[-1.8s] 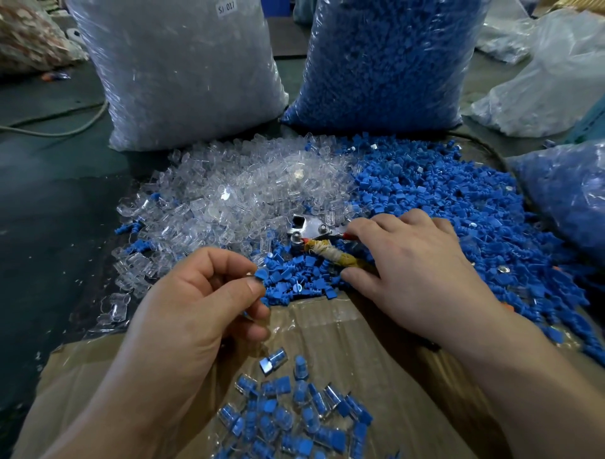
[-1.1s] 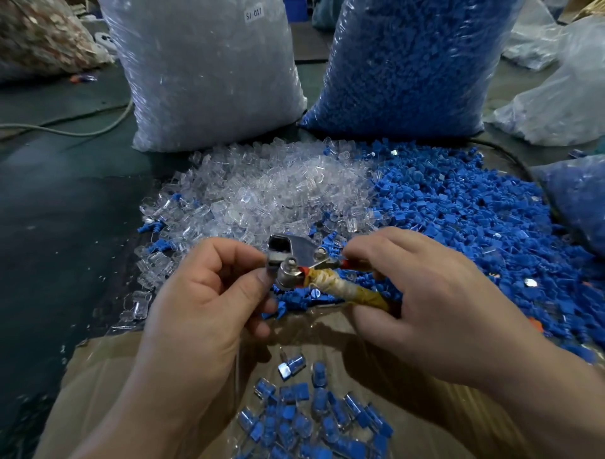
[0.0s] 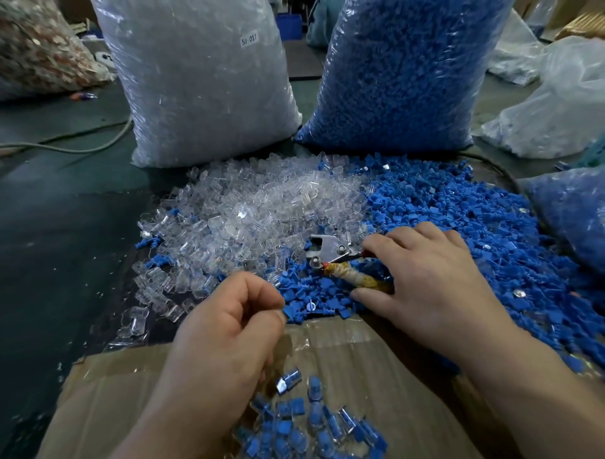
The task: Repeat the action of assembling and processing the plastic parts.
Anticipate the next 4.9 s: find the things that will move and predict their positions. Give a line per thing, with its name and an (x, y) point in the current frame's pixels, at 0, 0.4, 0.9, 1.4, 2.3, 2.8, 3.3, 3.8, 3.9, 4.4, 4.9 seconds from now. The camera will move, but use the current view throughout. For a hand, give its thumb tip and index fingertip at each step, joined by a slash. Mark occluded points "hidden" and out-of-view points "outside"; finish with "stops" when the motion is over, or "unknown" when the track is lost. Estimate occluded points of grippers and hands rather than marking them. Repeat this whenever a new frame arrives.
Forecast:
small blue and clear plastic assembly: (285, 311) (300, 310) (301, 300) (282, 326) hidden hidden hidden hidden hidden hidden hidden
small clear plastic housing: hidden hidden hidden hidden hidden hidden (277, 288) (285, 286) (291, 286) (285, 291) (289, 299)
small blue plastic insert: hidden hidden hidden hidden hidden hidden hidden hidden hidden (344, 268) (295, 295)
left hand: (278, 315)/(283, 308) (295, 311)/(298, 296) (291, 299)/(283, 331) (291, 334)/(285, 328) (291, 308)/(270, 241) (284, 297)/(278, 277) (290, 301)/(274, 296) (289, 315)/(278, 298) (284, 308)/(284, 294) (279, 304)/(280, 281) (293, 313)/(295, 288)
right hand: (348, 288)/(356, 241) (302, 315)/(314, 318) (300, 303)/(321, 326) (307, 324)/(320, 330) (277, 316)/(296, 265) (303, 288)/(305, 286) (302, 282)/(308, 283) (326, 269)/(327, 287) (332, 271)/(321, 276) (339, 271)/(330, 270) (308, 298)/(298, 293)

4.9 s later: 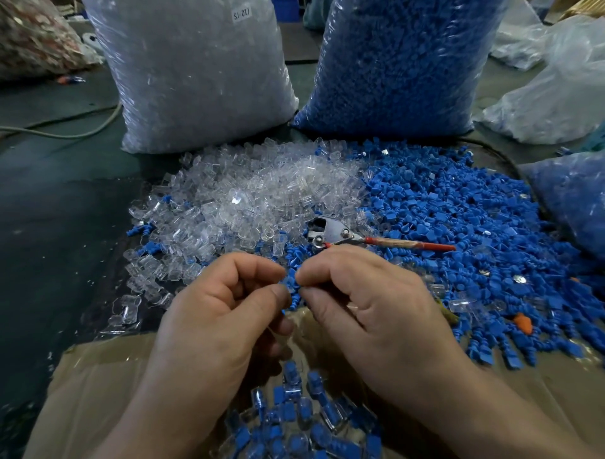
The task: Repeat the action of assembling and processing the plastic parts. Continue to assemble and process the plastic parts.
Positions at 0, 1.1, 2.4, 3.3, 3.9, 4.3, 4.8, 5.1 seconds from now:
pliers with red and yellow taped handles: (359, 242) (364, 236) (334, 283) (352, 251) stops
small clear plastic housing: (285, 285) (267, 279) (264, 267) (296, 290) (282, 318) (272, 337) (297, 366) (297, 366)
small blue plastic insert: (291, 281) (271, 274) (266, 255) (299, 285) (285, 315) (275, 336) (295, 359) (295, 359)
left hand: (289, 298)/(291, 274) (270, 292)/(273, 275) (261, 282)/(258, 263) (296, 287)/(296, 280) (307, 299)/(303, 304) (272, 325)/(281, 317) (256, 289)/(244, 284) (234, 298)/(230, 273)
right hand: (304, 284)/(295, 279) (361, 253)/(366, 220) (333, 307)/(322, 274) (303, 285)/(319, 297) (308, 315)/(318, 347) (313, 318)/(349, 307) (331, 302)/(338, 312) (337, 323)/(333, 329)

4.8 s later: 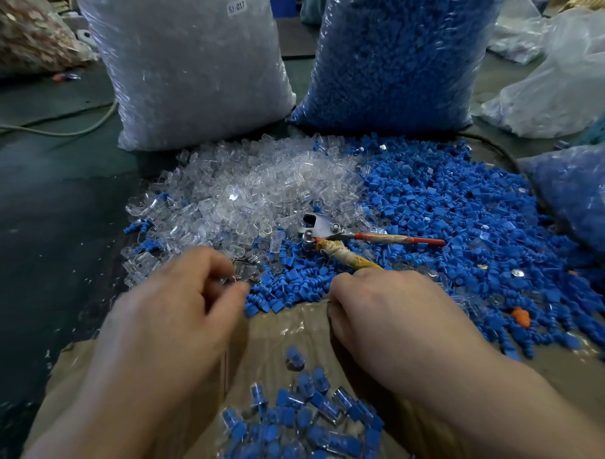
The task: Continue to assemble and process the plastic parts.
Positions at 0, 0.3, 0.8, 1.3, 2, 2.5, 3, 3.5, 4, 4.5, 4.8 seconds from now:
pliers with red and yellow taped handles: (350, 246) (350, 246) (350, 246) (350, 246) (350, 246) (349, 249) (349, 221) (327, 275) (333, 279) (343, 247) (346, 248)
small clear plastic housing: hidden (226, 287) (247, 281) (264, 276) (286, 289) (270, 288) (258, 268) (255, 264) (257, 264) hidden hidden
small blue plastic insert: hidden hidden hidden hidden (288, 286) (273, 282) (259, 260) (254, 258) (255, 257) (281, 286) (283, 285)
left hand: (254, 285)/(242, 280) (233, 295)/(228, 270) (259, 288)/(259, 267) (274, 280)/(254, 268) (299, 307)/(290, 281) (275, 299)/(271, 279) (251, 285)/(254, 262) (248, 277)/(253, 259) (248, 282)/(254, 259) (273, 289)/(278, 279) (279, 287)/(279, 270)
right hand: (330, 297)/(337, 308) (336, 319)/(332, 325) (311, 286)/(309, 289) (307, 277)/(303, 268) (297, 284)/(287, 277) (346, 272)/(361, 227) (347, 249)/(355, 210) (341, 304)/(324, 247) (336, 306)/(321, 271) (336, 272)/(351, 223) (291, 294)/(308, 288)

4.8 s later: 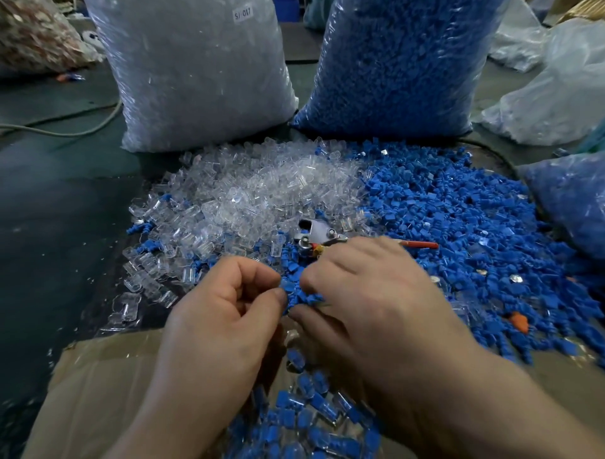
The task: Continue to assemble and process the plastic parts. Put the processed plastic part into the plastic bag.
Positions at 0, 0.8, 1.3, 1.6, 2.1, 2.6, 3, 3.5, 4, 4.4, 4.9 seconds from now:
small clear plastic housing: hidden (296, 317) (278, 334) (269, 343) (269, 343) (269, 343) (269, 343) hidden hidden hidden hidden
small blue plastic insert: (285, 287) (303, 318) (280, 332) (267, 340) (267, 340) (267, 340) (267, 340) hidden hidden hidden hidden
small clear plastic housing: hidden hidden hidden hidden hidden hidden hidden hidden hidden (230, 264) (277, 280)
small blue plastic insert: hidden hidden hidden hidden hidden hidden (296, 281) (298, 306) (315, 277) (330, 252) (290, 284)
left hand: (280, 288)/(280, 272) (296, 320)/(298, 305) (287, 315)/(280, 303) (253, 299)/(250, 247) (238, 271)/(246, 250) (251, 296)/(262, 284) (255, 297)/(272, 279) (293, 323)/(289, 322) (243, 292)/(263, 279) (232, 264)/(249, 262) (281, 288)/(279, 276)
right hand: (293, 296)/(309, 291) (308, 312)/(333, 337) (304, 329)/(327, 340) (284, 307)/(306, 265) (314, 280)/(308, 276) (269, 313)/(268, 318) (289, 282)/(281, 285) (289, 307)/(287, 312) (329, 259)/(313, 267) (329, 268)/(326, 257) (300, 295)/(293, 284)

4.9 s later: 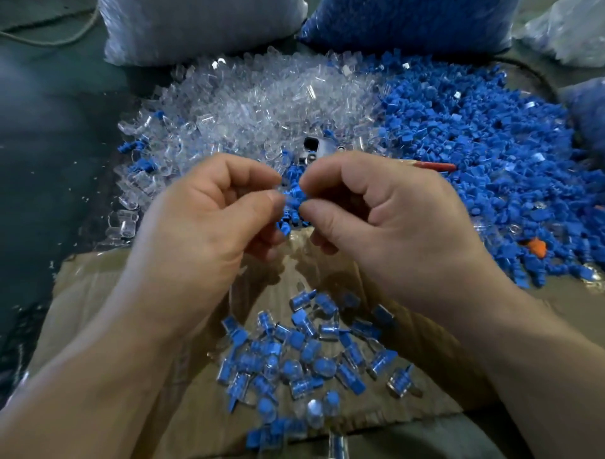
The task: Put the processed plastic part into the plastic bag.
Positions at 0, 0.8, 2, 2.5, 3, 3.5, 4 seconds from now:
pliers with red and yellow taped handles: (325, 150) (325, 150) (335, 179) (334, 187) (338, 190) (349, 176) (354, 167)
small clear plastic housing: (281, 190) (286, 202) (257, 162) (254, 161) (258, 160) hidden hidden
small blue plastic insert: (295, 194) (290, 199) hidden hidden (253, 151) (283, 204) (308, 201)
left hand: (284, 199)/(282, 186) (294, 211)/(284, 201) (261, 178)/(250, 164) (268, 176)/(251, 159) (267, 172)/(247, 155) (274, 213)/(280, 198) (302, 198)/(302, 188)
right hand: (305, 206)/(298, 195) (330, 202)/(321, 160) (352, 215)/(332, 155) (342, 219)/(329, 194) (344, 223)/(333, 194) (339, 202)/(359, 150) (320, 213)/(329, 208)

